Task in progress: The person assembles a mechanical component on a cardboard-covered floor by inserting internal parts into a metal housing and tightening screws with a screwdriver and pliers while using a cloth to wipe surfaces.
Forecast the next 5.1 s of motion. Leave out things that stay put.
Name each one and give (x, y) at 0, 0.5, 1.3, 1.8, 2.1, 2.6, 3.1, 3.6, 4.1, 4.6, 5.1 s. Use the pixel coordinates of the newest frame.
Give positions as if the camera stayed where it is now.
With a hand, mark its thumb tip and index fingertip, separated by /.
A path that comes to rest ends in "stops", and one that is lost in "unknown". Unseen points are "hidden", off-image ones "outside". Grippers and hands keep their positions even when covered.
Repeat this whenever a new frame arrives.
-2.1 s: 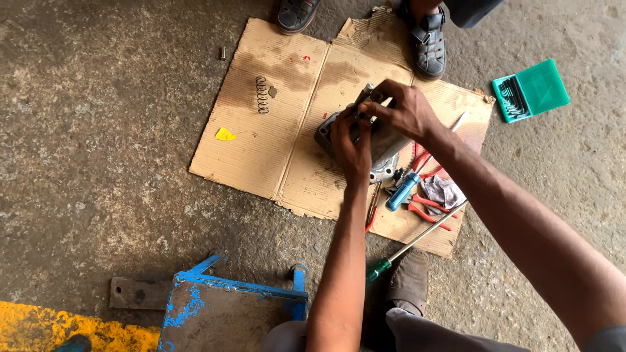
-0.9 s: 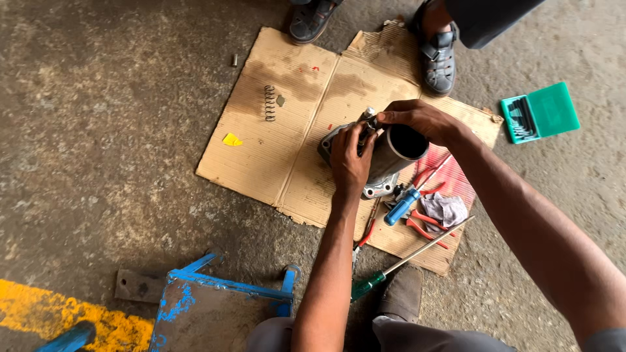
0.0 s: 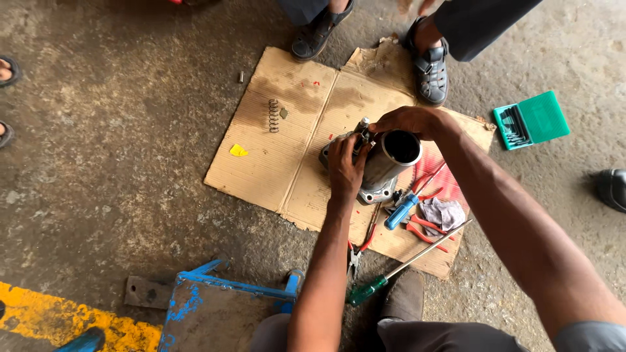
left hand: (369, 144)/(359, 133) (337, 161)/(332, 154) (357, 179)/(354, 173) (354, 180)/(350, 174) (353, 180)/(350, 175) (350, 177)/(346, 170) (352, 178)/(348, 171) (355, 178)/(351, 172) stops
right hand: (375, 126)/(374, 133) (369, 136)/(378, 125) (366, 131)/(376, 127) (380, 117)/(382, 117) (384, 123)/(376, 118) (375, 128)/(384, 132) (373, 129)/(388, 136) (367, 136)/(371, 129) (368, 137)/(370, 136) (379, 136)/(378, 135) (372, 151)/(367, 117)

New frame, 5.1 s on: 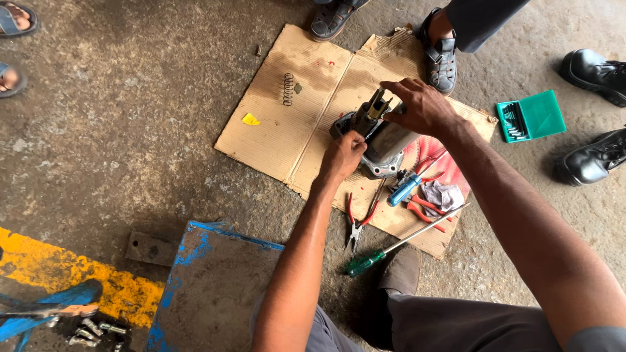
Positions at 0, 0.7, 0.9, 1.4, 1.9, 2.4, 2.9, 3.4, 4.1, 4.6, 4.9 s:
left hand: (365, 144)/(360, 141) (399, 123)/(370, 100) (388, 111)/(373, 99) (377, 102)/(377, 94) (378, 106)/(377, 91) (374, 109)/(377, 95) (365, 110)/(377, 99) (365, 113)/(377, 102) (365, 112)/(378, 102) (377, 117)/(380, 95) (372, 122)/(372, 98)
right hand: (385, 117)/(383, 84) (389, 96)/(380, 94) (392, 92)/(381, 91) (419, 79)/(408, 90) (395, 99)/(388, 98) (392, 112)/(385, 104) (393, 113)/(386, 106) (394, 115)/(386, 108) (399, 117)/(390, 107) (403, 116)/(392, 101) (406, 113)/(395, 97)

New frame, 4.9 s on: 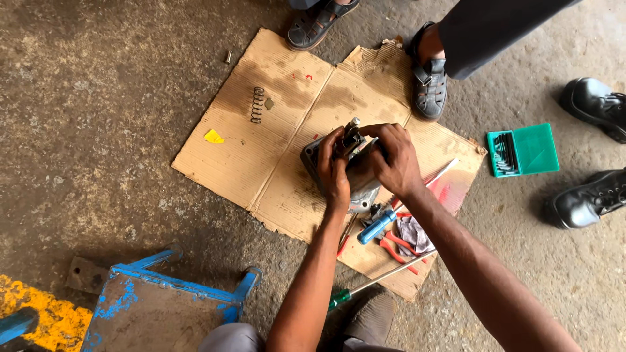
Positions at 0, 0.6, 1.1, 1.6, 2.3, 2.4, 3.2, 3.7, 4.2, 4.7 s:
left hand: (340, 158)/(342, 130) (334, 141)/(350, 132) (330, 147)/(351, 138) (343, 146)/(353, 134) (342, 191)/(347, 185) (333, 186)/(337, 180) (326, 150)/(315, 129) (326, 157)/(318, 138) (331, 143)/(332, 127) (358, 149)/(365, 139)
right hand: (377, 153)/(366, 133) (366, 163)/(354, 143) (368, 173)/(356, 149) (372, 162)/(366, 138) (365, 174)/(366, 165) (366, 164)/(367, 155) (387, 141)/(416, 100) (360, 168)/(367, 132) (399, 145)/(402, 124) (453, 187)/(450, 181)

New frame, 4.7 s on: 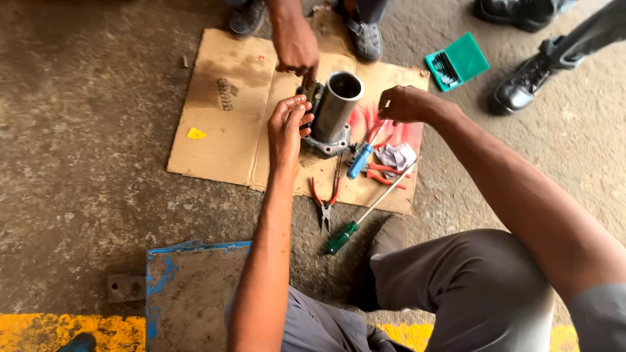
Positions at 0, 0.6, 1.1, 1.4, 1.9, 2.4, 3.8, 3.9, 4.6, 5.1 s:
grey-purple cloth rag: (396, 158) (390, 148) (314, 155) (316, 139) (312, 141) (309, 144) (329, 146) (329, 147) (336, 146) (337, 146)
left hand: (301, 109)/(305, 101) (319, 113)/(325, 113) (308, 119)/(329, 108) (318, 137)/(333, 136) (331, 151)/(336, 144) (295, 120)/(303, 125) (314, 118)/(325, 130) (315, 118)/(325, 131) (327, 121)/(335, 132) (328, 123)/(335, 132)
right hand: (390, 120)/(387, 117) (388, 139)/(389, 141) (321, 145)/(325, 133) (329, 137)/(328, 135) (337, 166)/(330, 145) (339, 90)/(352, 79) (352, 90)/(353, 98) stops

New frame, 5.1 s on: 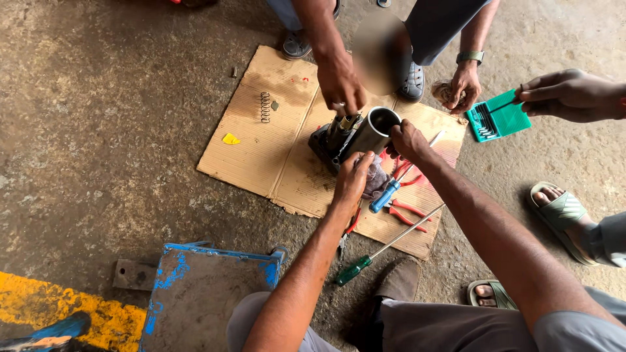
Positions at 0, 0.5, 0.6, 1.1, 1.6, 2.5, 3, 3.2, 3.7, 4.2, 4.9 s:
grey-purple cloth rag: (375, 177) (374, 177) (373, 176) (363, 167) (275, 317) (323, 201) (338, 162) (331, 161) (343, 175) stops
left hand: (370, 152)/(375, 163) (369, 153)/(374, 161) (368, 152)/(374, 158) (344, 141)/(356, 140) (257, 145)/(279, 128) (340, 151)/(360, 156) (332, 149)/(341, 152) (323, 140)/(331, 149) (339, 153)/(336, 163) (341, 157)/(335, 165) (342, 160)/(336, 159)
right hand: (397, 126)/(395, 134) (394, 125)/(394, 134) (394, 124)/(394, 133) (395, 118)/(401, 111) (291, 314)/(271, 297) (317, 201)/(307, 193) (363, 147)/(373, 116) (382, 128)/(400, 106) (364, 143)/(363, 120) (371, 132)/(391, 107) (365, 148)/(389, 105)

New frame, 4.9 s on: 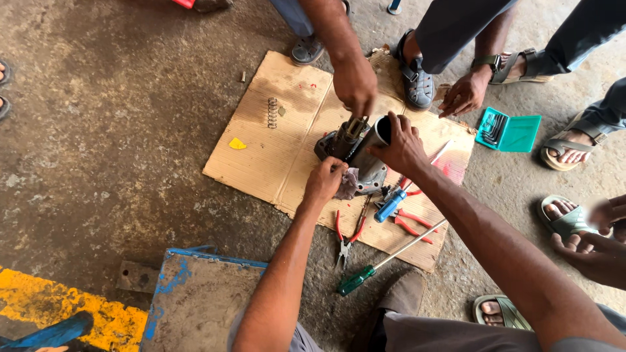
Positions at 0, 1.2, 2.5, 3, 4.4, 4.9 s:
grey-purple cloth rag: (348, 183) (356, 195) (341, 192) (330, 186) (344, 193) (332, 181)
blue-handled screwdriver: (406, 188) (412, 193) (334, 230) (311, 216) (347, 221) (328, 207)
left hand: (346, 166)/(340, 164) (354, 176)/(350, 177) (350, 163)/(350, 175) (346, 157)/(342, 166) (356, 157)/(355, 169) (350, 148)/(349, 162)
right hand: (369, 154)/(394, 112) (400, 191)/(417, 189) (329, 235)/(323, 233) (307, 214)/(302, 215) (340, 223)/(329, 223) (321, 206)/(312, 207)

